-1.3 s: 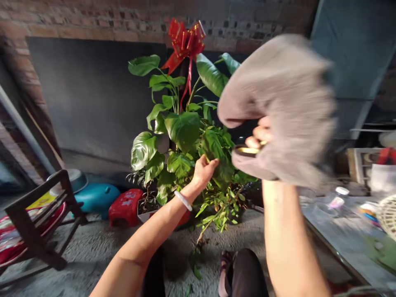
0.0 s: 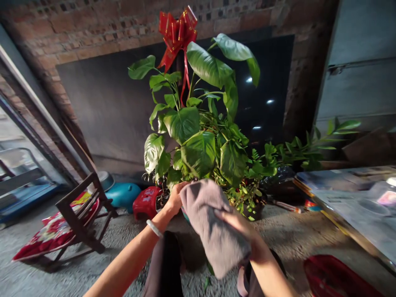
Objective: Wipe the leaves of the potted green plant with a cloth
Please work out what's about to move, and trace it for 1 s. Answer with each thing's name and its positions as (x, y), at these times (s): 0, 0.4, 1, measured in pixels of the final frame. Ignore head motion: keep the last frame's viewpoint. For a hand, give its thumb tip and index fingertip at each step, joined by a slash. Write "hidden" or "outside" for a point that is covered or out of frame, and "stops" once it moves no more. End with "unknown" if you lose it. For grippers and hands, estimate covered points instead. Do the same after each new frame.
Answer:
grey-pink cloth: (212, 224) (185, 162) (190, 173)
right hand: (212, 204)/(211, 203) (190, 167)/(190, 166) (193, 174)/(191, 175)

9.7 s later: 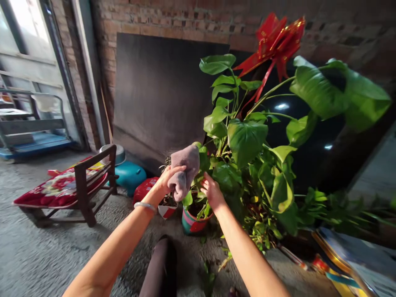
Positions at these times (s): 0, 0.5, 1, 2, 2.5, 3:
grey-pink cloth: (184, 169) (171, 185) (174, 201) (195, 187) (195, 177) (196, 183)
left hand: (187, 166)/(183, 167) (172, 178)/(172, 180) (175, 196)/(176, 195) (193, 193)/(193, 189) (194, 186)/(192, 180) (190, 189)/(187, 190)

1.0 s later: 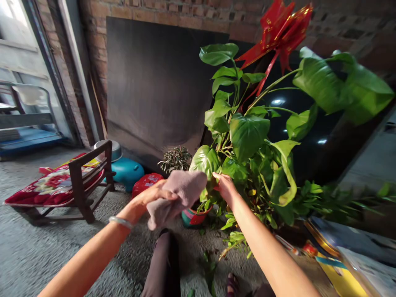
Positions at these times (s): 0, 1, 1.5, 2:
grey-pink cloth: (177, 196) (197, 182) (197, 172) (199, 178)
left hand: (178, 192)/(179, 190) (196, 188)/(195, 184) (196, 181)/(193, 175) (193, 184)/(190, 185)

